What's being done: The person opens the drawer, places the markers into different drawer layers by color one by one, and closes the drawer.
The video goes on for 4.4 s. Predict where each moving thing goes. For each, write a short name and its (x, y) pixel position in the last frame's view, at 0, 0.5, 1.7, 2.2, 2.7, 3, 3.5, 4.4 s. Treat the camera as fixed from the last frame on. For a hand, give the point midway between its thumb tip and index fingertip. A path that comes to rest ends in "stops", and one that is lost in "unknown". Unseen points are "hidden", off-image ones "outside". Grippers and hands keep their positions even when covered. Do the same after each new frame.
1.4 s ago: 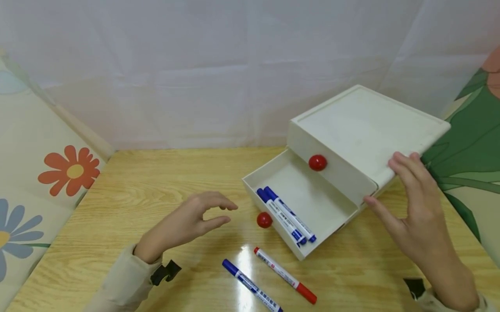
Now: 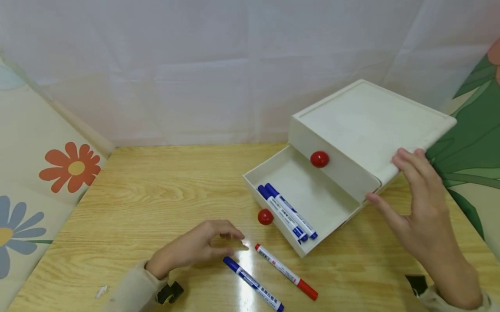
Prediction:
blue whiteboard marker: (252, 283) (252, 283) (255, 279) (254, 278) (257, 275) (261, 270) (264, 270) (276, 243)
left hand: (242, 249) (245, 264) (243, 274) (245, 271) (246, 267) (249, 263) (250, 257) (259, 228)

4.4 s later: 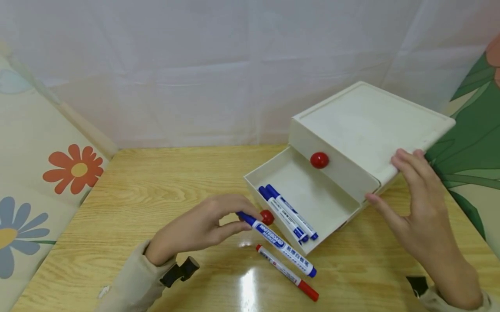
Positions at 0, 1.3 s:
blue whiteboard marker: (277, 243) (296, 205)
left hand: (259, 228) (285, 193)

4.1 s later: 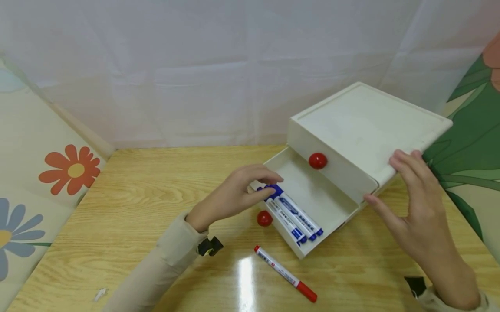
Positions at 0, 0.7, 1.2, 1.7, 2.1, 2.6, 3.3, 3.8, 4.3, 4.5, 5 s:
white middle drawer with red knob: (301, 200) (301, 200) (301, 200) (301, 200) (301, 201) (301, 201) (308, 195) (311, 193) (312, 192) stops
left hand: (283, 188) (268, 196) (266, 211) (271, 223) (273, 225) (273, 223) (288, 210) (297, 203) (302, 199) (305, 196) (312, 192)

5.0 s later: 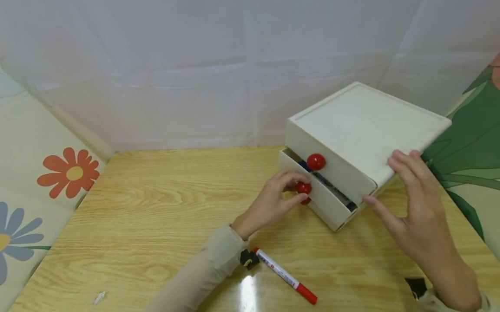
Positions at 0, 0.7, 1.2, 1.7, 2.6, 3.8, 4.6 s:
white bottom drawer with red knob: (320, 213) (320, 213) (320, 213) (320, 213) (316, 203) (310, 203) (303, 207)
left hand: (314, 191) (319, 186) (314, 186) (310, 191) (311, 202) (302, 208) (290, 218)

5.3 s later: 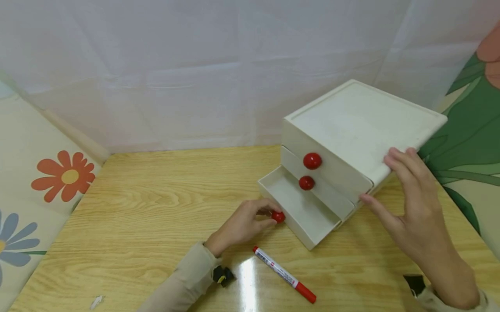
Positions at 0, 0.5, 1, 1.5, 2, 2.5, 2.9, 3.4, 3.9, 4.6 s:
red whiteboard marker: (284, 274) (284, 274) (284, 274) (284, 274) (284, 274) (285, 274) (285, 270) (283, 269) (283, 257) (285, 217)
left hand: (284, 220) (275, 226) (272, 228) (264, 239) (269, 254) (271, 262) (272, 263) (273, 260) (271, 244) (271, 208)

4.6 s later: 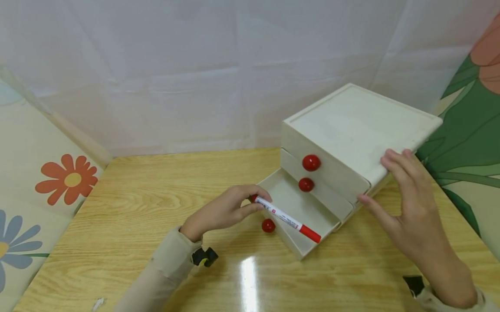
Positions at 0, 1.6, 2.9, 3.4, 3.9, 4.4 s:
red whiteboard marker: (284, 218) (290, 215) (290, 238) stops
left hand: (271, 209) (283, 202) (279, 194) (274, 203) (272, 216) (274, 229)

